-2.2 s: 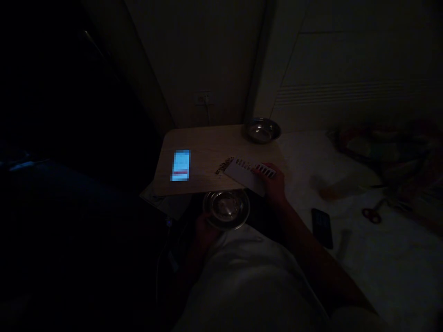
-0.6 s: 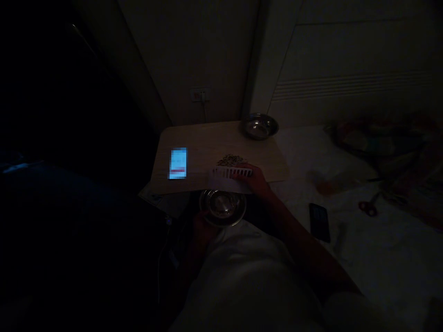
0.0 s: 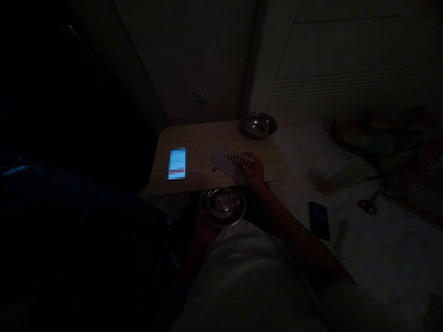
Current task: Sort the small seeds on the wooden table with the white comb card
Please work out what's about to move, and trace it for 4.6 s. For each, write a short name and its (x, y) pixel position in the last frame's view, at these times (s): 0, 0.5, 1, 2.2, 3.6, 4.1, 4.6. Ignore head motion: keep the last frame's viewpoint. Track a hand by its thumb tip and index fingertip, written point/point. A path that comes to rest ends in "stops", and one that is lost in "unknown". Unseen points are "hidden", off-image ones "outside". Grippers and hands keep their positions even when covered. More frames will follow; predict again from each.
white comb card: (232, 165) (233, 165) (236, 167) (233, 173) (237, 175) (235, 172) (232, 173)
right hand: (237, 161)/(239, 160) (237, 163)/(239, 161) (239, 165)/(241, 162) (237, 171)/(239, 167) (242, 172)/(245, 168) (239, 169)/(241, 166) (236, 170)/(239, 167)

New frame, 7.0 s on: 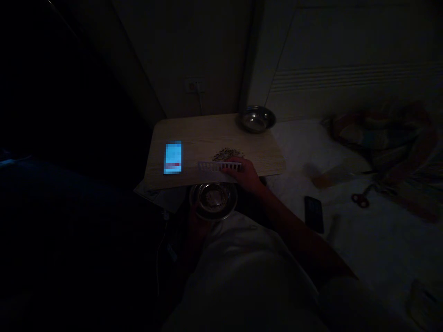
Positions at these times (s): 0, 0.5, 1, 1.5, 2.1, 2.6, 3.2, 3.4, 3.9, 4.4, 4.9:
white comb card: (219, 172) (230, 167) (223, 170) (226, 171) (227, 172) (228, 173) (244, 159) (252, 156) (243, 157) (244, 156) (245, 153)
pile of small seeds: (228, 155) (228, 155) (228, 155) (228, 155) (228, 155) (228, 155) (219, 157) (224, 157) (221, 158) (222, 160) (225, 160)
left hand: (200, 203)/(199, 196) (202, 201)/(204, 196) (203, 201)/(204, 196) (202, 202)/(205, 196) (203, 201)/(206, 196) (202, 202)/(205, 196) (203, 202)/(206, 196) (204, 201)/(206, 195) (205, 203)/(208, 197) stops
right hand: (223, 170)/(224, 166) (234, 165)/(236, 162) (227, 168)/(228, 164) (230, 170)/(231, 165) (231, 171)/(233, 167) (232, 172)/(233, 168) (249, 158)/(251, 156) (256, 155)/(259, 154) (249, 157)/(250, 155) (248, 155)/(250, 153) (249, 151)/(252, 150)

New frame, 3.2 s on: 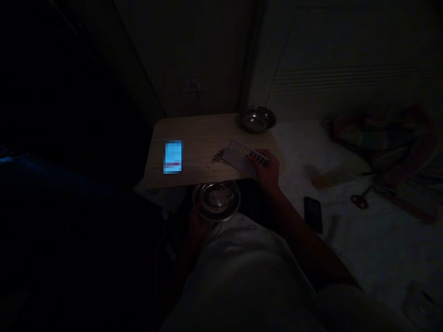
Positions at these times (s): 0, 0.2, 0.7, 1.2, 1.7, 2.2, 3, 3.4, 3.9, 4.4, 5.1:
white comb card: (244, 159) (252, 156) (244, 156) (244, 156) (246, 152) (251, 141) (235, 150) (236, 147) (231, 136) (224, 147) (227, 154)
pile of small seeds: (219, 157) (225, 157) (221, 157) (222, 159) (225, 159) (228, 157) (227, 160) stops
right hand: (249, 158)/(251, 156) (257, 155)/(259, 154) (249, 156)/(251, 155) (249, 155)/(251, 153) (250, 151)/(252, 150) (255, 140)/(257, 138) (240, 149)/(240, 145) (240, 148)/(240, 144) (235, 136)/(237, 132) (229, 147)/(228, 143) (233, 154)/(231, 152)

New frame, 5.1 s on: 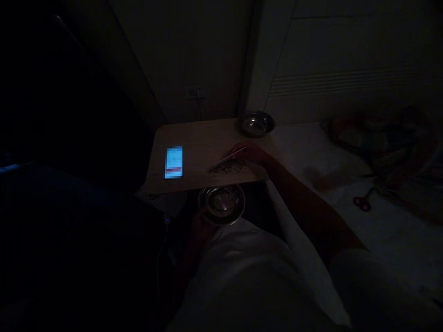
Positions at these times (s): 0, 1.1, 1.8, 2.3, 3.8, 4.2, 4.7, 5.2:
white comb card: (227, 159) (232, 151) (239, 173) (240, 173) (237, 174) stops
pile of small seeds: (228, 167) (228, 168) (215, 176) (214, 176) hidden hidden hidden hidden
right hand: (233, 159)/(232, 157) (240, 151)/(241, 148) (244, 169)/(246, 166) (244, 170)/(245, 167) (241, 172)/(243, 168) stops

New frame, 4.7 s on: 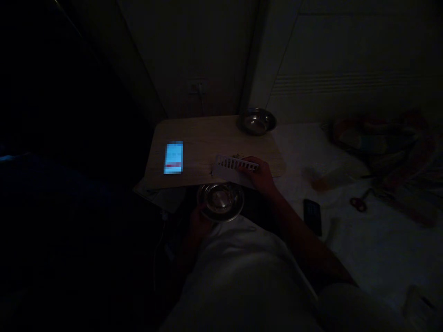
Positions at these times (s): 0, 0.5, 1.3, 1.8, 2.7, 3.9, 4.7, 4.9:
white comb card: (235, 171) (234, 170) (232, 173) (234, 176) (240, 172) (249, 162) (239, 158) (238, 156)
pile of small seeds: hidden hidden (234, 159) (234, 159) (217, 168) (224, 166) stops
right hand: (239, 169)/(240, 165) (239, 168)/(240, 164) (237, 171)/(238, 167) (239, 173)/(241, 170) (245, 171)/(246, 167) (255, 162)/(257, 160) (243, 158)/(243, 155) (241, 155)/(241, 152)

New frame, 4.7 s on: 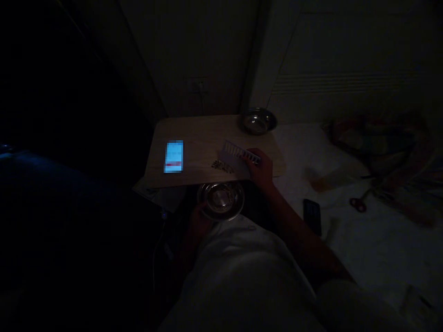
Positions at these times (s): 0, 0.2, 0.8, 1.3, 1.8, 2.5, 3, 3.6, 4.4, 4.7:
white comb card: (239, 158) (238, 156) (231, 160) (235, 166) (234, 172) (238, 176) (234, 174) (234, 174) (229, 172) (226, 173)
pile of small seeds: (223, 166) (224, 167) (221, 167) (215, 169) (232, 159) (228, 161) (229, 160) (230, 160) stops
left hand: (207, 202)/(210, 196) (207, 202)/(209, 196) (207, 202)/(210, 197) (207, 202)/(210, 196) (207, 202)/(210, 197) (207, 202)/(211, 196) (207, 202)/(209, 196) (207, 202)/(210, 196) (200, 200)/(205, 194) (195, 200)/(200, 192)
right hand: (244, 157)/(244, 155) (241, 154)/(241, 152) (238, 160)/(236, 157) (240, 166)/(238, 162) (238, 172)/(238, 169) (242, 174)/(243, 171) (239, 173)/(240, 170) (239, 174)/(240, 171) (235, 173)/(234, 170) (232, 174)/(232, 171)

